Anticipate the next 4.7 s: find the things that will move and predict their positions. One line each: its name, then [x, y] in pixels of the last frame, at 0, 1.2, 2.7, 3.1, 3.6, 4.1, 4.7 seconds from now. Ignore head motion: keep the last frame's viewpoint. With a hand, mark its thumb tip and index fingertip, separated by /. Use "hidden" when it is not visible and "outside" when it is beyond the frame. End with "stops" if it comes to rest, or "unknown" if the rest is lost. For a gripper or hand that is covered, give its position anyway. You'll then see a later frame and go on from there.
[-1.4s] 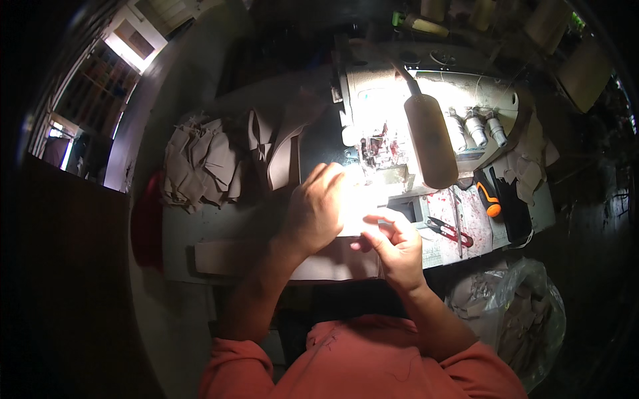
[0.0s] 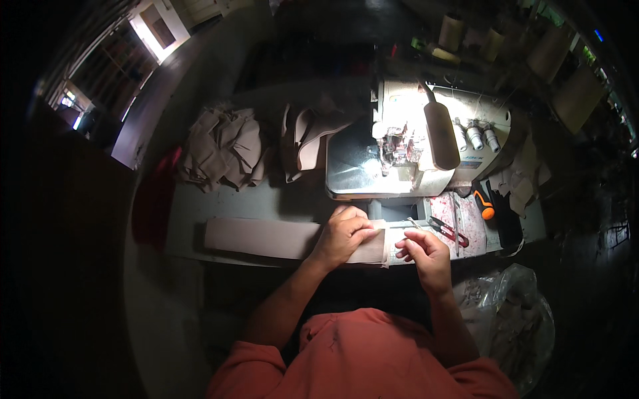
beige fabric strip: [295, 239] [351, 238] [366, 178] [303, 147] [305, 141] stops
beige fabric strip: hidden hidden [311, 235] [311, 235] [297, 240] [292, 240] [349, 231]
left hand: [373, 232]/[368, 227] [356, 233]/[348, 200] [361, 176]/[368, 163] [304, 111]/[300, 95] [376, 233]/[369, 229] [370, 230]/[370, 225] [357, 255]/[352, 240]
right hand: [408, 243]/[405, 235] [366, 248]/[357, 239] [384, 205]/[376, 197] [387, 339]/[361, 326] [420, 309]/[403, 298] [382, 232]/[382, 237] [369, 230]/[374, 226]

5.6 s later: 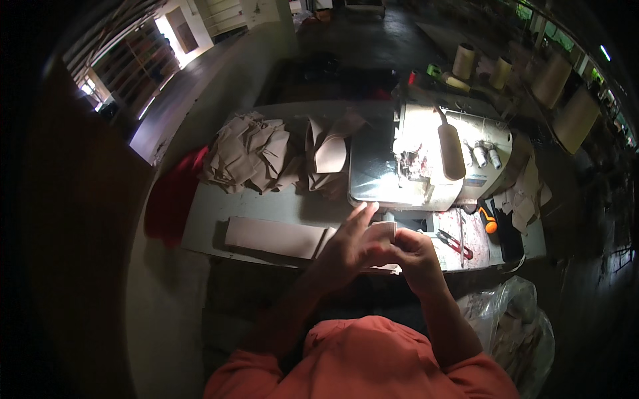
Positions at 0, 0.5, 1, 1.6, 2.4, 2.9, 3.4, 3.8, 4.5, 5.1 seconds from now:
beige fabric strip: [367, 239] [381, 227] [385, 205] [371, 181] [315, 151] stops
beige fabric strip: hidden [329, 241] [329, 241] [329, 241] [310, 243] [313, 242] [319, 234] [342, 243] [379, 237] [383, 206]
left hand: [383, 250]/[368, 206] [384, 210]/[378, 208] [388, 195]/[392, 185] [375, 178]/[378, 168] [376, 243]/[373, 232] [394, 238]/[394, 233] [233, 229]/[250, 213] [389, 266]/[369, 216] [387, 217]/[380, 218] [383, 191]/[390, 180]
right hand: [383, 247]/[379, 242] [391, 236]/[388, 234] [397, 218]/[397, 211] [410, 225]/[403, 217] [435, 248]/[429, 243] [397, 250]/[403, 238] [396, 229]/[394, 231] [386, 240]/[375, 238] [390, 247]/[387, 241] [394, 220]/[391, 211]

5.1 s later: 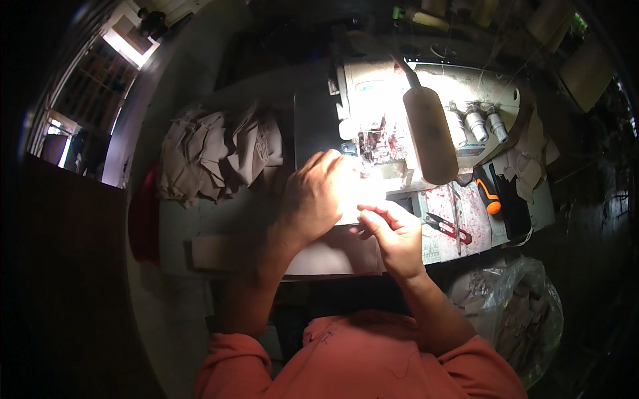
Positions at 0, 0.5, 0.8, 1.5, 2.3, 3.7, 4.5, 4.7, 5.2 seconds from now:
beige fabric strip: [351, 195] [331, 167] [300, 117] [287, 120] [287, 120] [287, 120] [287, 120] [287, 120] hidden
beige fabric strip: [295, 254] [295, 254] [295, 254] [274, 259] [274, 269] [338, 247] [347, 190] [332, 172] [279, 145]
left hand: [344, 183]/[350, 167] [328, 161]/[333, 148] [310, 131]/[312, 126] [366, 239]/[364, 235] [323, 305]/[334, 286] [348, 212]/[339, 211] [349, 194]/[352, 181] [342, 170]/[346, 156] [326, 212]/[322, 211]
right hand: [364, 219]/[359, 206] [375, 219]/[365, 209] [410, 238]/[402, 229] [382, 238]/[384, 228] [352, 247]/[353, 248] [362, 250]/[359, 247] [367, 206]/[362, 193] [374, 213]/[365, 204] [419, 239]/[411, 233]

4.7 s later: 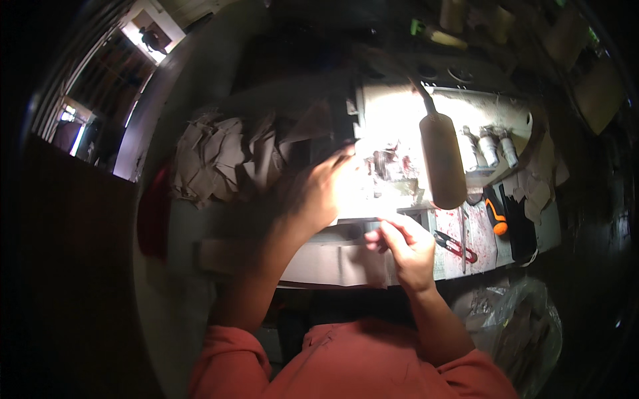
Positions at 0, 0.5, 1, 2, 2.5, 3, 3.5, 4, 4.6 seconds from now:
beige fabric strip: [346, 185] [296, 155] [296, 155] [296, 155] [296, 155] [296, 155] [296, 155] hidden hidden
beige fabric strip: [300, 263] [300, 263] [279, 265] [338, 274] [348, 273] [363, 222] [362, 199] [308, 142] [291, 139]
beige fabric strip: hidden hidden hidden hidden [301, 264] [301, 264] [301, 264] [301, 264] [290, 256]
left hand: [357, 183]/[361, 170] [338, 224]/[334, 222] [367, 250]/[367, 243] [372, 292]/[355, 237] [356, 248]/[351, 246] [365, 216]/[366, 207] [358, 206]/[363, 196] [332, 134]/[340, 120] [379, 253]/[373, 249]
right hand: [384, 227]/[376, 218] [426, 255]/[419, 249] [386, 260]/[390, 238] [373, 271]/[363, 265] [369, 279]/[363, 271] [379, 237]/[375, 223] [376, 221]/[369, 209] [407, 255]/[401, 244] [417, 267]/[413, 258]

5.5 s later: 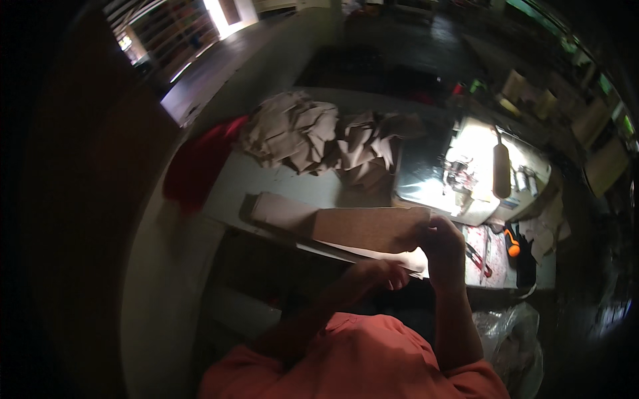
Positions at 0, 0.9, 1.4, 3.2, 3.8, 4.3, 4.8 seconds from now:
beige fabric strip: [367, 228] [405, 262] [411, 258] [403, 141] stops
beige fabric strip: hidden [336, 227] [336, 227] [336, 227] [350, 229] [348, 229] [401, 249]
left hand: [367, 255]/[390, 249] [429, 246]/[431, 231] [426, 241]/[423, 237] [404, 163]/[406, 162] [419, 249]/[416, 243] [263, 189]/[274, 171] [426, 282]/[432, 235]
right hand: [416, 231]/[415, 227] [430, 261]/[424, 258] [428, 268]/[424, 263] [458, 258]/[453, 251] [427, 253]/[432, 246] [441, 246]/[436, 244] [433, 254]/[426, 249]

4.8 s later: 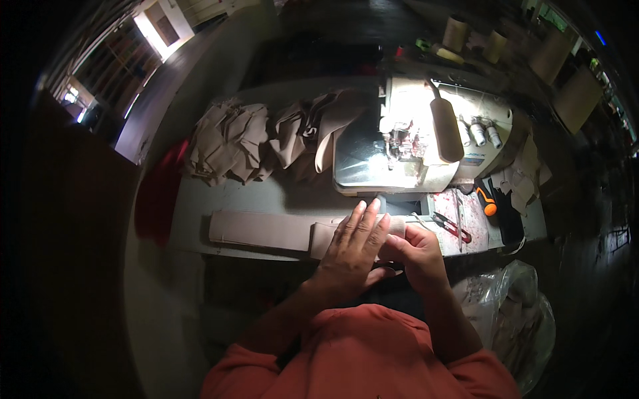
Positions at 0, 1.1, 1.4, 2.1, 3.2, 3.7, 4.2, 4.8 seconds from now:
beige fabric strip: [354, 239] [373, 193] [371, 187] [350, 147] [343, 133] stops
beige fabric strip: hidden [311, 237] [311, 237] [311, 237] [299, 232] [294, 226] [319, 219] [321, 299]
left hand: [391, 267]/[385, 217] [374, 189]/[378, 180] [372, 172]/[377, 163] [360, 130]/[366, 113] [374, 247]/[368, 245] [386, 249]/[383, 243] [235, 212]/[247, 197] [311, 232]/[328, 235]
right hand: [391, 238]/[382, 233] [388, 210]/[387, 202] [389, 198]/[384, 189] [402, 229]/[399, 224] [398, 239]/[399, 236] [390, 225]/[383, 233] [405, 220]/[401, 219] [336, 287]/[321, 269]

